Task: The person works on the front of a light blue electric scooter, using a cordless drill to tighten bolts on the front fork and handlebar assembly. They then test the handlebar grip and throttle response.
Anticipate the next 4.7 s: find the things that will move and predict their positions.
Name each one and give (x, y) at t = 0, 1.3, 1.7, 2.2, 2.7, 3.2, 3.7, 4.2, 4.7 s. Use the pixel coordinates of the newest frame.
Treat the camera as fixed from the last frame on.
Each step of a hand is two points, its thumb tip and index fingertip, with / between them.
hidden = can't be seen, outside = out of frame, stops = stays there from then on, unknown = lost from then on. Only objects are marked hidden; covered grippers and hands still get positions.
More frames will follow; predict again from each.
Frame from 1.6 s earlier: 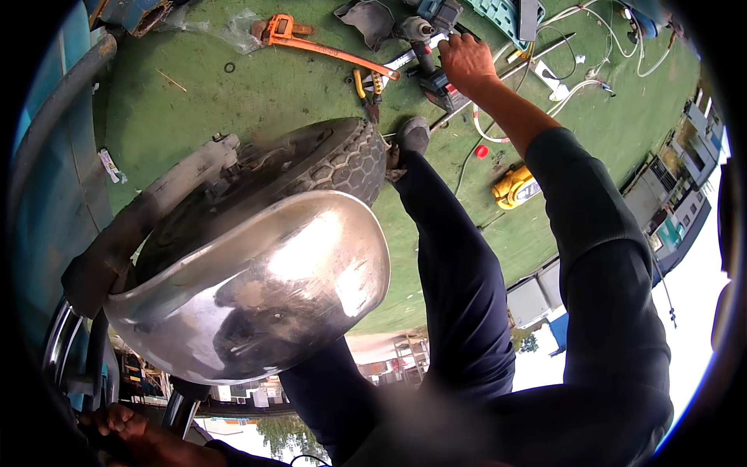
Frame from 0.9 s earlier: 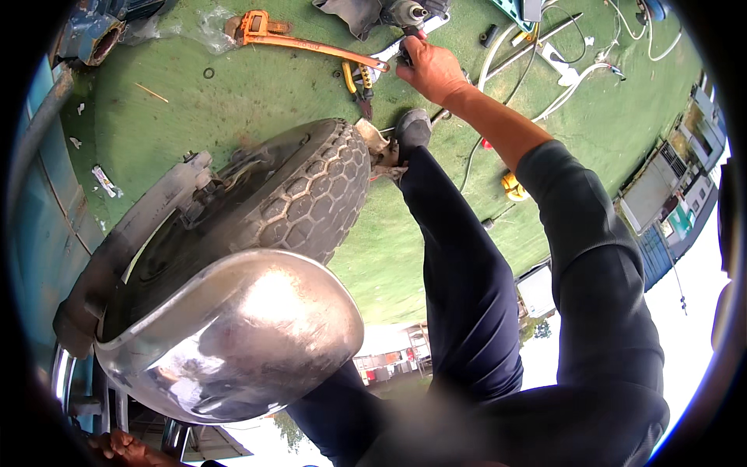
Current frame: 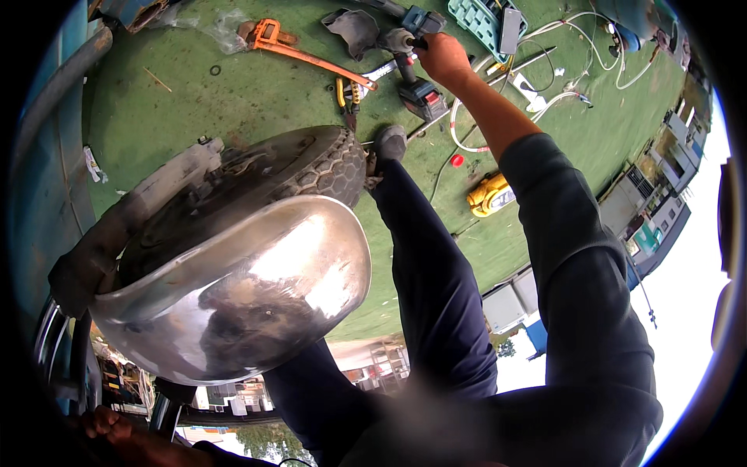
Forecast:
cordless impact wrench: (409, 68) (399, 55) (473, 147) (546, 456) outside (140, 441) (165, 463) (184, 465) outside
black deep socket: (418, 43) (428, 41) (466, 110) (425, 219) hidden hidden hidden hidden hidden
right hand: (417, 51)/(424, 47) (394, 64)/(411, 59) (442, 122)/(456, 112) (481, 334)/(477, 313) unknown

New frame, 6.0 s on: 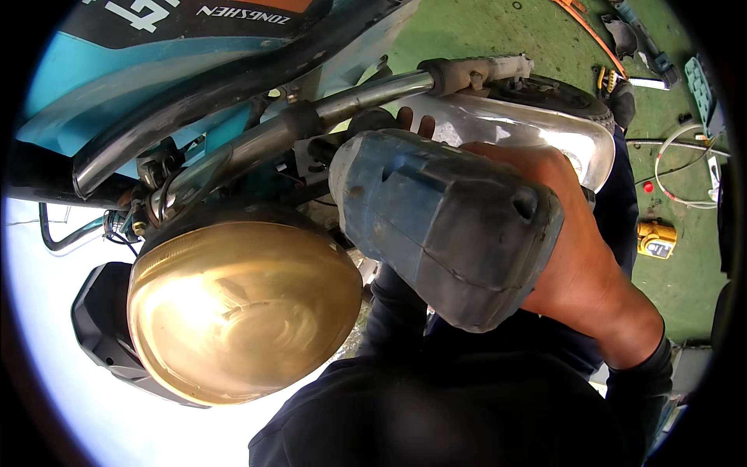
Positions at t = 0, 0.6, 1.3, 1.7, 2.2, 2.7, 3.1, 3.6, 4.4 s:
cordless impact wrench: (444, 228) (438, 157) (419, 188) (432, 234) (387, 171) (402, 196) (386, 178) (617, 254) (501, 278)
left hand: (362, 175)/(387, 123) (317, 235)/(348, 168) (313, 239)/(355, 130) (311, 243)/(367, 127) (309, 241)/(352, 134) (316, 250)/(353, 121) (312, 230)/(347, 117) (454, 239)/(484, 208) (410, 210)/(416, 205)
right hand: (455, 252)/(459, 188) (444, 262)/(436, 180) (482, 260)/(464, 212) (514, 272)/(492, 251) (457, 216)/(455, 202) (495, 247)/(492, 227) (529, 226)/(531, 215) (598, 229)/(601, 229) (490, 264)/(500, 264)

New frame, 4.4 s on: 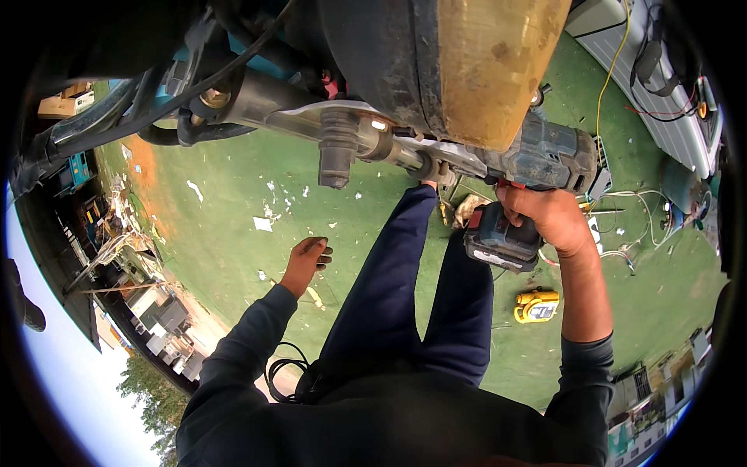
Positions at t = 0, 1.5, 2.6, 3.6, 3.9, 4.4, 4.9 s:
cordless impact wrench: (531, 181) (509, 254) stops
light blue three-wheeled electric scooter: (303, 82) (303, 82) (303, 82) (303, 82) (303, 82) outside outside
left hand: (322, 241)/(326, 241) (298, 339)/(297, 336) (335, 328)/(334, 323) (334, 309)/(339, 307) (248, 284)/(244, 265) unknown
right hand: (502, 195)/(507, 199) (504, 251)/(508, 246) (508, 311)/(505, 309) (526, 346)/(524, 343) (514, 358)/(512, 356) (517, 343)/(516, 339) (549, 335)/(546, 331)

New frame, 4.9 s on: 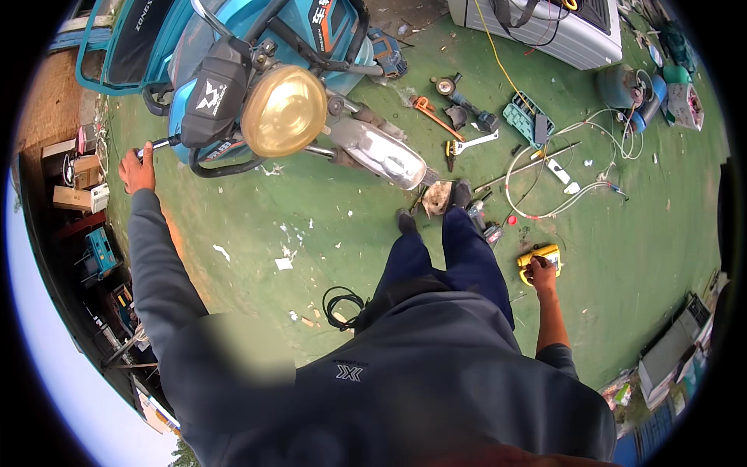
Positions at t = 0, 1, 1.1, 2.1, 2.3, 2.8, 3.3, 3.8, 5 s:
light blue three-wheeled electric scooter: (268, 64) (265, 83) (264, 81) (271, 81) (271, 81) (271, 81) (271, 81) (271, 81) (169, 25)
left hand: (150, 144)/(137, 148) (188, 99)/(195, 108) (191, 101)/(196, 107) (335, 256)/(333, 250) (349, 280)/(349, 283) (326, 251)/(329, 251) (315, 125)/(324, 123) (316, 128)/(324, 128) (173, 51)/(169, 56)
right hand: (533, 260)/(531, 259) (528, 290)/(527, 290) (526, 291)/(525, 291) (521, 289)/(522, 287) (524, 288)/(525, 286) (529, 266)/(528, 265) (562, 290)/(561, 289) (570, 269)/(568, 270) (450, 45)/(450, 48)

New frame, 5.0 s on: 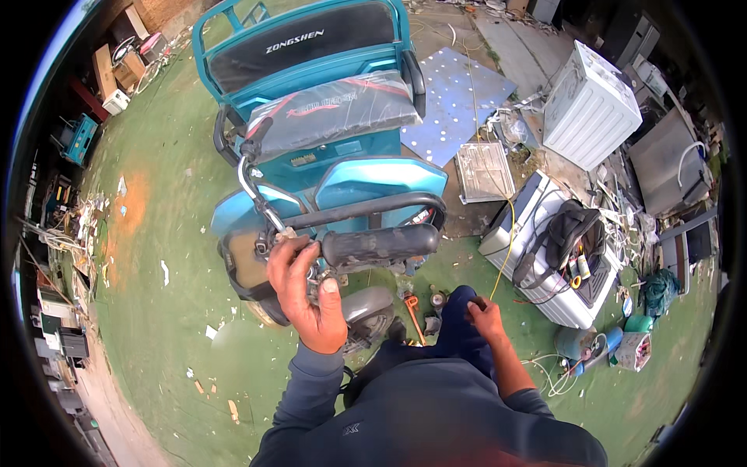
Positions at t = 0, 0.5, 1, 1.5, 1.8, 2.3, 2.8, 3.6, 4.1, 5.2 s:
light blue three-wheeled electric scooter: (327, 187) (338, 165) (333, 220) (340, 227) (341, 233) (343, 237) (344, 235) (342, 232) (354, 230) (344, 253)
left hand: (337, 277)/(316, 247) (329, 245)/(315, 250) (324, 296)/(319, 245) (383, 302)/(329, 272) (267, 293)/(275, 270) (364, 287)/(343, 258) (425, 292)/(395, 307) (418, 307)/(422, 307) (407, 303)/(380, 310) (344, 245)/(330, 253)
right hand: (471, 302)/(469, 302) (450, 237)/(446, 243) (427, 242)/(423, 254) (423, 244)/(418, 257) (427, 242)/(421, 254) (430, 253)/(426, 260) (431, 247)/(431, 255) (425, 246)/(426, 254) (430, 242)/(432, 252) (432, 257)/(439, 265)

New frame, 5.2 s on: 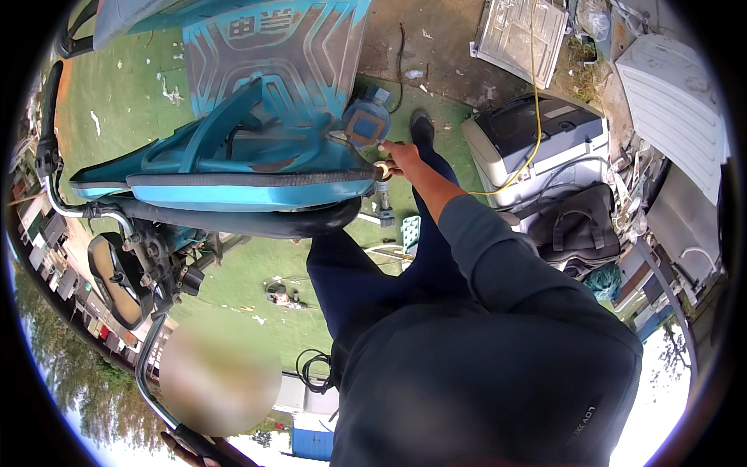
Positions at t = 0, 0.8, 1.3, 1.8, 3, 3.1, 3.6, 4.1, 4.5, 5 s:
light blue three-wheeled electric scooter: (228, 158) (228, 158) (228, 158) (228, 158) (229, 89) (227, 85) (260, 83) (243, 68) (200, 76) (164, 67)
blue electric water pump: (366, 120) (365, 122) (405, 97) (495, 29) (491, 31) (491, 31) (491, 31) (491, 31) hidden hidden
left hand: (171, 443)/(162, 431) (181, 400)/(163, 368) (203, 394)/(190, 373) (205, 441)/(179, 414) (244, 442)/(221, 451) (237, 437)/(201, 443) (247, 447)/(228, 446) outside/(222, 464) outside/(222, 466) (220, 457)/(199, 458)
right hand: (381, 141)/(390, 147) (368, 128)/(376, 122) (402, 97)/(418, 94) (467, 67)/(473, 64) (368, 120)/(362, 102) (383, 93)/(375, 74) unknown

